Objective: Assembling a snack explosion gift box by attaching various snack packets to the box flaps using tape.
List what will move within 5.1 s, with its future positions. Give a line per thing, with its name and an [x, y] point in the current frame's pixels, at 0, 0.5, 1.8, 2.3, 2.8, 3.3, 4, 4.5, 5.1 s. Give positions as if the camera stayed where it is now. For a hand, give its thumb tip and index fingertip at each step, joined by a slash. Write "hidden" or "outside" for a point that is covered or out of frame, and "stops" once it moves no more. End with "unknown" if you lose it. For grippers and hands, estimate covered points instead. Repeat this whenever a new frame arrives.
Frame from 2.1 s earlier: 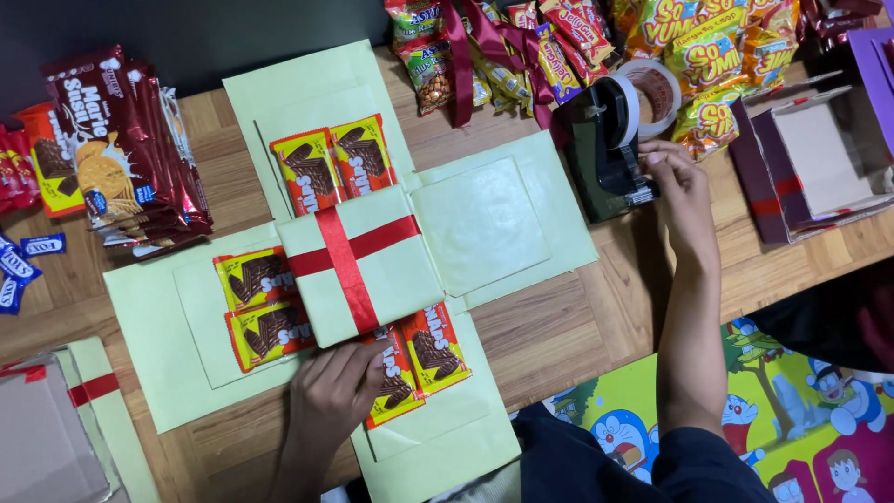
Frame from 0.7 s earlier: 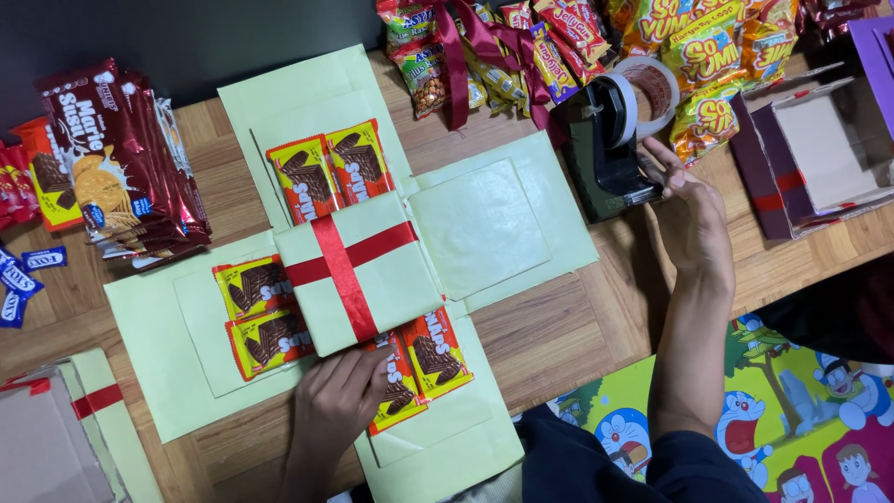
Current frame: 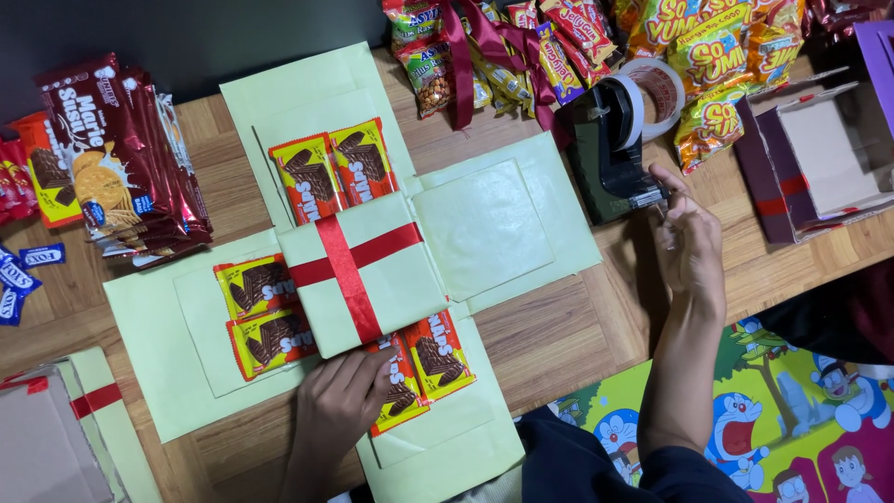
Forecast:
strip of clear tape: [659, 200] [658, 204] [397, 366] [371, 380] [369, 377] [357, 381] [367, 376] stops
left hand: [380, 364]/[385, 353] [381, 366]/[386, 355] [401, 374]/[394, 376] [356, 386]/[357, 396] [349, 389]/[352, 400] [344, 387]/[344, 395] [362, 377]/[351, 384] [359, 378]/[346, 392] [355, 378]/[340, 392]
right hand: [672, 214]/[677, 232] [651, 217]/[662, 233] [443, 404]/[426, 357] [433, 374]/[423, 352] [412, 377]/[423, 366] [391, 377]/[378, 371] [394, 382]/[382, 375] [400, 381]/[386, 374] [406, 380]/[388, 371]

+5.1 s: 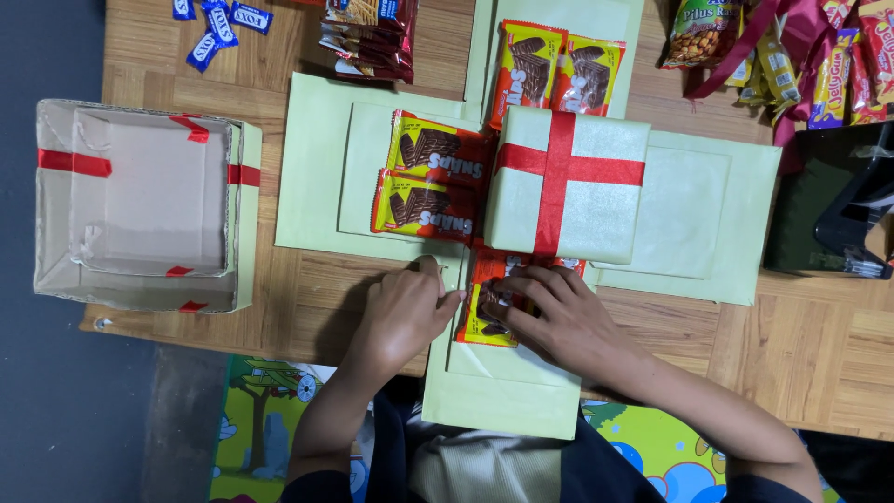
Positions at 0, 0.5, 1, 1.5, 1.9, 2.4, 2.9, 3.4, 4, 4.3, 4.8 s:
strip of clear tape: [483, 298] hidden hidden hidden hidden [522, 304] stops
left hand: [455, 292]/[432, 297] [459, 299]/[441, 309] [459, 294]/[442, 293] [462, 296]/[450, 314] [461, 294]/[448, 307] [445, 306]/[433, 321] [450, 338]/[465, 299] [450, 335]/[459, 293] [448, 337]/[460, 291] [448, 341]/[458, 293] [440, 337]/[458, 304]
right hand: [505, 320]/[494, 303] [482, 383]/[474, 323] [485, 387]/[479, 330] [488, 391]/[479, 332] [487, 393]/[478, 330] [565, 330]/[557, 311] [594, 333]/[585, 312] [580, 346]/[582, 319] [586, 345]/[580, 318] stops

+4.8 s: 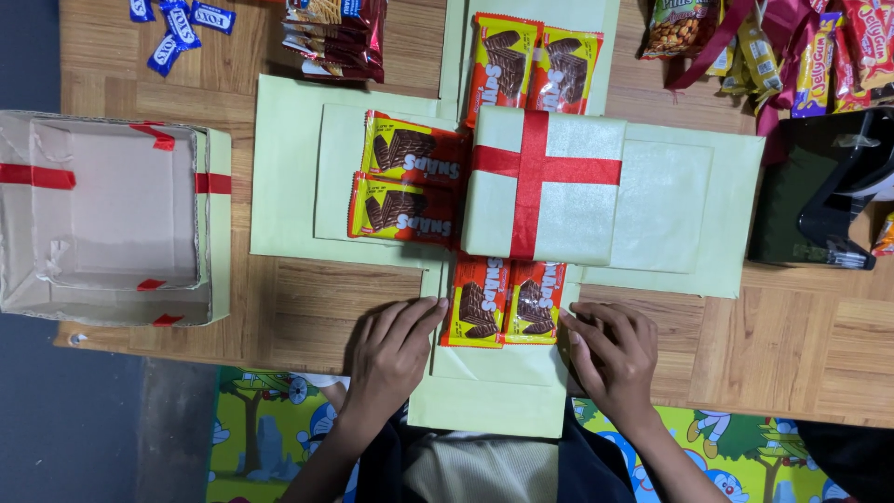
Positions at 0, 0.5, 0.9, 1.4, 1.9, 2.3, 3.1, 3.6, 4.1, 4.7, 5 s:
left hand: [425, 336]/[441, 302] [428, 325]/[442, 287] [480, 312]/[500, 290] [475, 313]/[483, 295] [471, 315]/[490, 293] [466, 313]/[493, 288] [469, 326]/[499, 294] [469, 326]/[500, 294] [470, 325]/[504, 292] [471, 326]/[501, 295] [471, 326]/[495, 296]
right hand: [573, 336]/[565, 314] [574, 328]/[568, 313] [538, 308]/[523, 290] [543, 311]/[520, 299] [550, 317]/[522, 300] stops

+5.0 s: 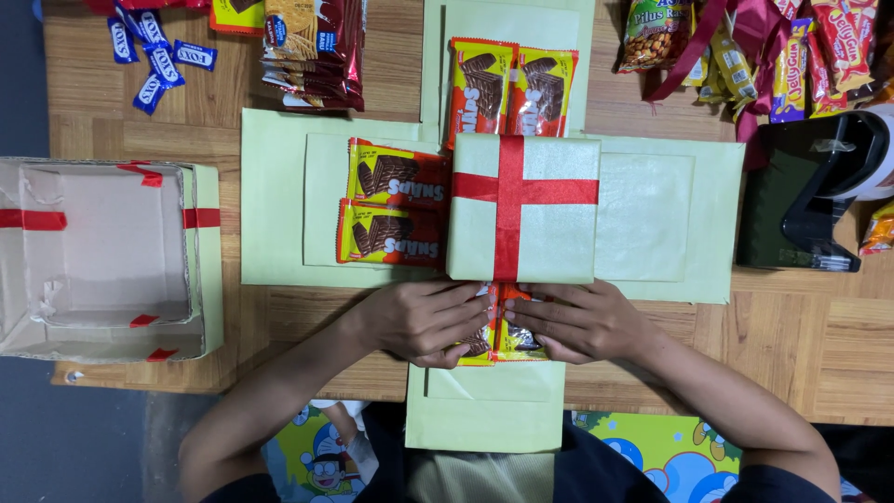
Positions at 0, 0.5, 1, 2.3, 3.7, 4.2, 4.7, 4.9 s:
left hand: [463, 345]/[486, 314] [463, 342]/[490, 311] [461, 336]/[490, 310] [466, 340]/[495, 308] [461, 336]/[488, 310] [453, 343]/[498, 317] [367, 310]/[392, 272] [159, 177]/[131, 128]
right hand: [543, 331]/[512, 317] [548, 335]/[514, 318] [543, 334]/[508, 315] [543, 334]/[508, 315] [550, 331]/[524, 316] [558, 335]/[523, 317] [551, 330]/[520, 313] [521, 328]/[496, 311]

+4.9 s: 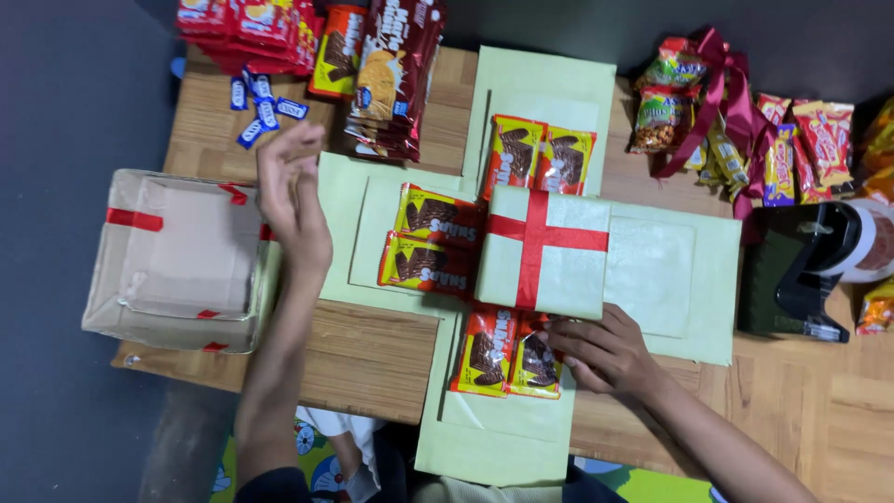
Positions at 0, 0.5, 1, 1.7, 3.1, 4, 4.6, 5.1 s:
yellow-orange Snaps packet: [339, 52] [339, 52] [339, 52] [370, 48] [715, 333] [653, 285] [685, 338] [647, 449]
yellow-orange Snaps packet: hidden hidden hidden hidden hidden hidden [648, 322] [630, 310]
left hand: [312, 162]/[307, 123] [270, 120]/[273, 129] [284, 108]/[290, 98] [331, 84]/[273, 81] [759, 401]/[830, 350] [667, 322]/[717, 292] [716, 379]/[787, 367] [662, 457]/[710, 458]
right hand: [567, 356]/[544, 337] [547, 370]/[531, 357] [561, 373]/[542, 354] [581, 384]/[561, 366] [732, 386]/[780, 348] [753, 319]/[717, 309] [745, 333]/[706, 283] [627, 335]/[636, 285]

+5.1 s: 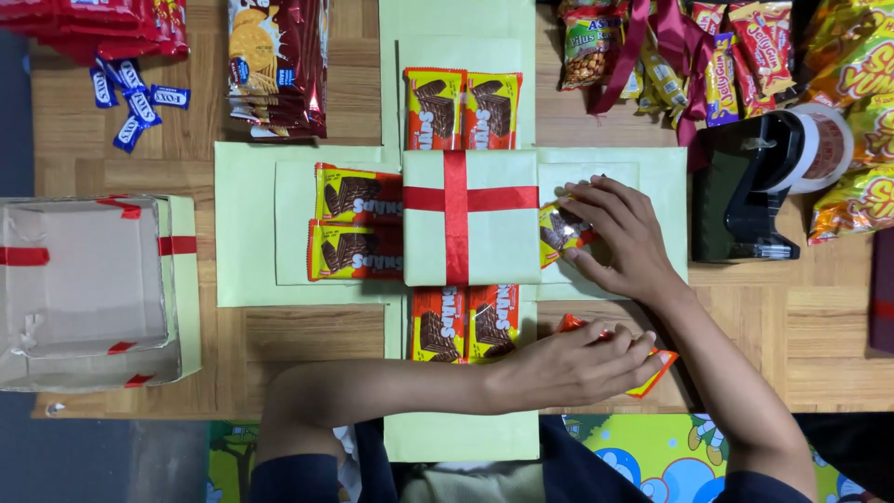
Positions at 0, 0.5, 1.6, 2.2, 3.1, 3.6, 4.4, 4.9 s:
yellow-orange Snaps packet: [622, 356] [619, 292] [603, 275] [616, 304] [612, 312] [611, 315] [618, 301] [610, 270]
yellow-orange Snaps packet: [564, 228] [570, 197] [572, 193] [566, 211] [562, 197] [565, 195] [563, 197] [572, 197]
left hand: [619, 358]/[660, 347] [608, 307]/[645, 267] [587, 277]/[631, 253] [597, 308]/[641, 283] [598, 331]/[642, 292] [595, 332]/[640, 296] [607, 303]/[640, 285] [600, 279]/[629, 254]
right hand: [567, 253]/[564, 201] [560, 225]/[570, 175] [610, 197]/[612, 165] [600, 221]/[553, 230] [578, 216]/[556, 187] [560, 223]/[567, 184] [561, 223]/[561, 186] [644, 186]/[611, 177]

